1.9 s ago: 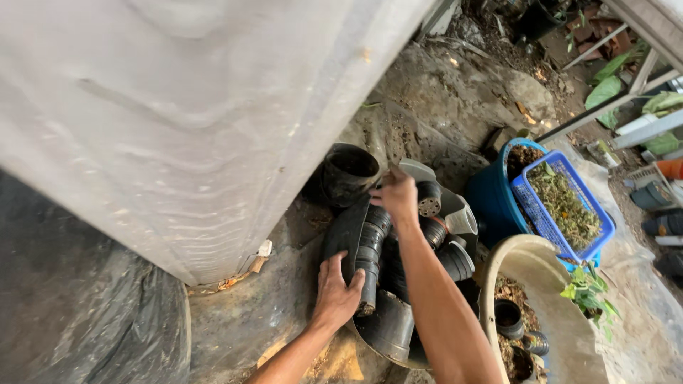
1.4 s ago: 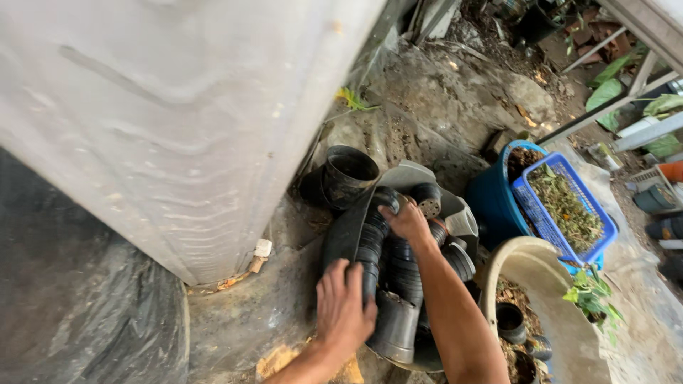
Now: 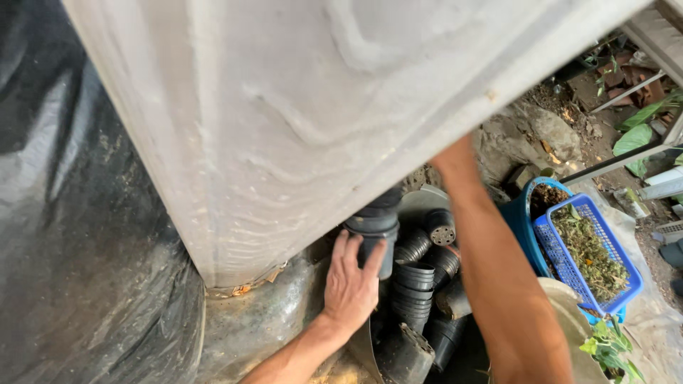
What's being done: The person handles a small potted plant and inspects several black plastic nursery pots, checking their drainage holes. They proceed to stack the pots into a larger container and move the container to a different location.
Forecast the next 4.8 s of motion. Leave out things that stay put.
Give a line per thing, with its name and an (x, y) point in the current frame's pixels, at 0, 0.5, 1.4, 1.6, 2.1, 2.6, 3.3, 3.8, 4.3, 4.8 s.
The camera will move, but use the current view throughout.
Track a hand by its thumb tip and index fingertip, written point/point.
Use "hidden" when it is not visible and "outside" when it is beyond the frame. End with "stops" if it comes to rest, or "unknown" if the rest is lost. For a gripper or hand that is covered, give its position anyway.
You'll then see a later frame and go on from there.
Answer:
long stack of wide black pots: (377, 213) (371, 207) (362, 196) stops
medium stack of wide black pots: (412, 295) (412, 295) (412, 295) (419, 287) (465, 284) (399, 235) (347, 176) (337, 182) (345, 190) (406, 239)
single large black pot: (406, 356) (406, 356) (406, 356) (406, 356) (406, 356) (406, 356) (421, 344) (423, 341) (414, 229) (297, 159)
left hand: (371, 274)/(384, 243) (345, 259)/(339, 226) (385, 303)/(375, 275) (388, 319)/(381, 287) (389, 308)/(372, 277) (390, 264)/(341, 218) (349, 192)/(302, 181) (334, 181)/(290, 173) (333, 200)/(318, 179) (278, 168)/(255, 150)
right hand: (403, 121)/(421, 104) (291, 201)/(291, 189) (426, 271)/(438, 258) (398, 304)/(428, 259) (437, 268)/(492, 234) (369, 228)/(428, 174) (446, 314)/(453, 299) (452, 342)/(454, 323) (441, 248)/(435, 231) (387, 240)/(390, 219)

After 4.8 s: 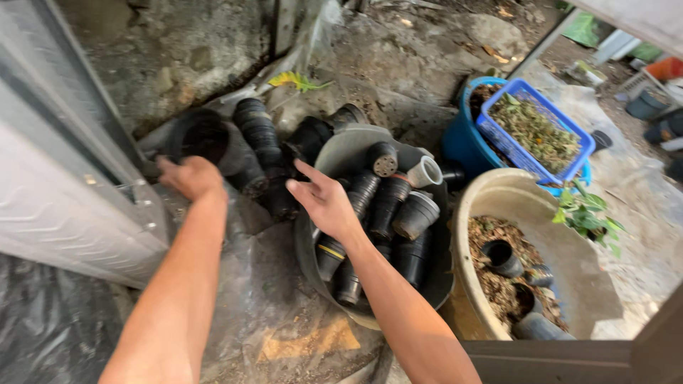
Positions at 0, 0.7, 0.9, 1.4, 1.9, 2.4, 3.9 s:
single large black pot: (203, 144) (173, 140) stops
short stack of dusty gray-black pots: (415, 214) (412, 216) (394, 204) (229, 154) (196, 160) (192, 168) (192, 168)
long black pot stack with yellow ring: (348, 221) (348, 221) (348, 221) (348, 221) (350, 222) (347, 217) (252, 383)
left hand: (185, 160)/(158, 151) (264, 164)/(245, 151) (341, 202)/(329, 169) (252, 152)/(194, 149) (220, 158)/(160, 166) (294, 195)/(266, 171) (232, 335)/(221, 327)
right hand: (299, 185)/(302, 166) (394, 222)/(430, 207) (380, 209)/(408, 197) (345, 211)/(359, 180) (340, 235)/(368, 222) (333, 231)/(365, 219) outside/(275, 360)

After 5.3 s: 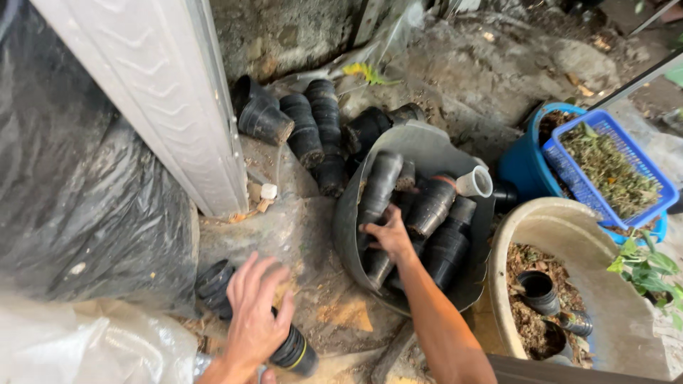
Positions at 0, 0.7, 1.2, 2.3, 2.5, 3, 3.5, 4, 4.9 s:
medium stack of narrow black pots: (378, 192) (304, 293) (299, 300) (280, 298) stops
short black pot stack with reddish rim: (430, 207) (430, 207) (430, 207) (410, 216) (337, 271) (322, 274) (343, 302) stops
long black pot stack with red ring: (384, 251) (384, 251) (384, 251) (384, 251) (384, 251) (384, 251) (393, 227) (402, 218) (281, 282)
left hand: (287, 294)/(282, 269) (291, 292)/(285, 253) (292, 293)/(291, 268) (306, 254)/(285, 209) (323, 296)/(314, 246) (313, 304)/(320, 284) (322, 305)/(329, 271) (331, 284)/(331, 260) (291, 320)/(236, 249)
right hand: (364, 226)/(385, 204) (322, 339)/(327, 282) (381, 238)/(389, 232) (375, 259)/(433, 218) (331, 316)/(372, 252) (339, 307)/(348, 285) (357, 250)/(404, 230) (378, 243)/(416, 226) outside/(309, 305)

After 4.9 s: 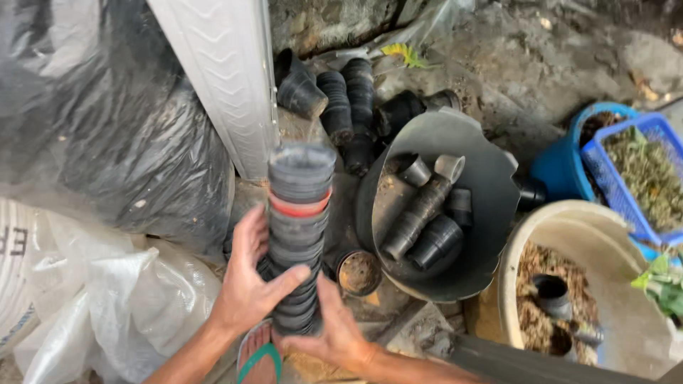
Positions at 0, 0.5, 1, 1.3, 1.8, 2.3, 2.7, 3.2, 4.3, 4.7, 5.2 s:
long black pot stack with red ring: (298, 237) (215, 297) (211, 290) (208, 284) stops
long stack of narrow black pots: (417, 217) (417, 217) (411, 223) (418, 207) (463, 184) (275, 309) (259, 310) stops
short stack of wide black pots: (435, 242) (435, 242) (435, 242) (435, 242) (435, 242) (435, 242) (435, 242) (416, 243) (412, 202) (363, 294) (307, 348)
left hand: (302, 272)/(261, 206) (238, 307)/(190, 280) (234, 303)/(184, 276) (225, 304)/(174, 284) (213, 311)/(165, 287) (259, 365)/(237, 341) (274, 371)/(280, 347) (271, 374)/(274, 350) (268, 372)/(268, 344) (274, 369)/(270, 341) outside/(305, 352)
right hand: (286, 344)/(320, 268) (246, 370)/(258, 309) (394, 214)/(425, 209) (388, 227)/(425, 221) (415, 227)/(485, 198) (274, 375)/(309, 311) (357, 292)/(357, 275) (407, 244)/(438, 218) (404, 213)/(420, 206) (374, 321)/(394, 303) (405, 242)/(401, 240)

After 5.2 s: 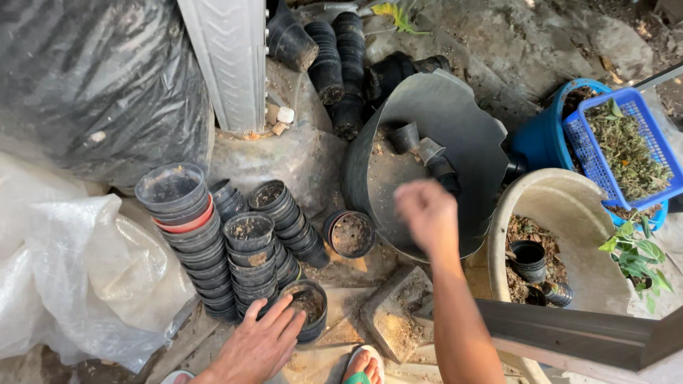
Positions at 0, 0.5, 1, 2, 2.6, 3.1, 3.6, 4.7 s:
small stack of little black pots: (444, 176) (444, 167) (448, 173) (247, 186) (247, 186) (247, 186) hidden hidden
small translucent white pot: (430, 150) (430, 150) (430, 150) (430, 150) hidden hidden (269, 151) (237, 154)
small black pot with drainage holes: (403, 137) (403, 137) (403, 137) (403, 137) (413, 144) (425, 139) (256, 200) (241, 205)
left hand: (293, 347)/(300, 314) (287, 344)/(294, 318) (256, 343)/(248, 313) (231, 324)/(224, 299) (205, 360)/(186, 333) (196, 339)/(185, 314) (226, 305)/(217, 277) (369, 196)/(336, 164)
right hand: (406, 201)/(401, 199) (439, 171)/(467, 170) (457, 160)/(471, 162) (316, 146)/(309, 131) (412, 131)/(431, 136) (440, 133)/(435, 138) (269, 167)/(267, 153) (432, 228)/(439, 220)

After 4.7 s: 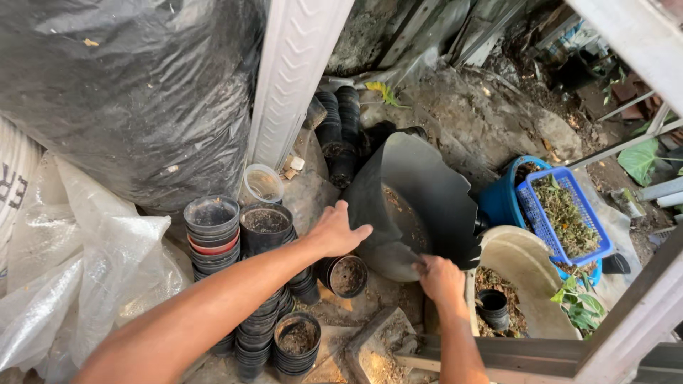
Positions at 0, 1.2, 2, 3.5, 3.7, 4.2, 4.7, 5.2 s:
large dark gray plastic tub with broken rim: (411, 208) (415, 243) outside hidden hidden hidden hidden outside
left hand: (370, 227)/(342, 200) (431, 201)/(319, 189) unknown
right hand: (415, 262)/(420, 256) (489, 309)/(453, 271) outside unknown

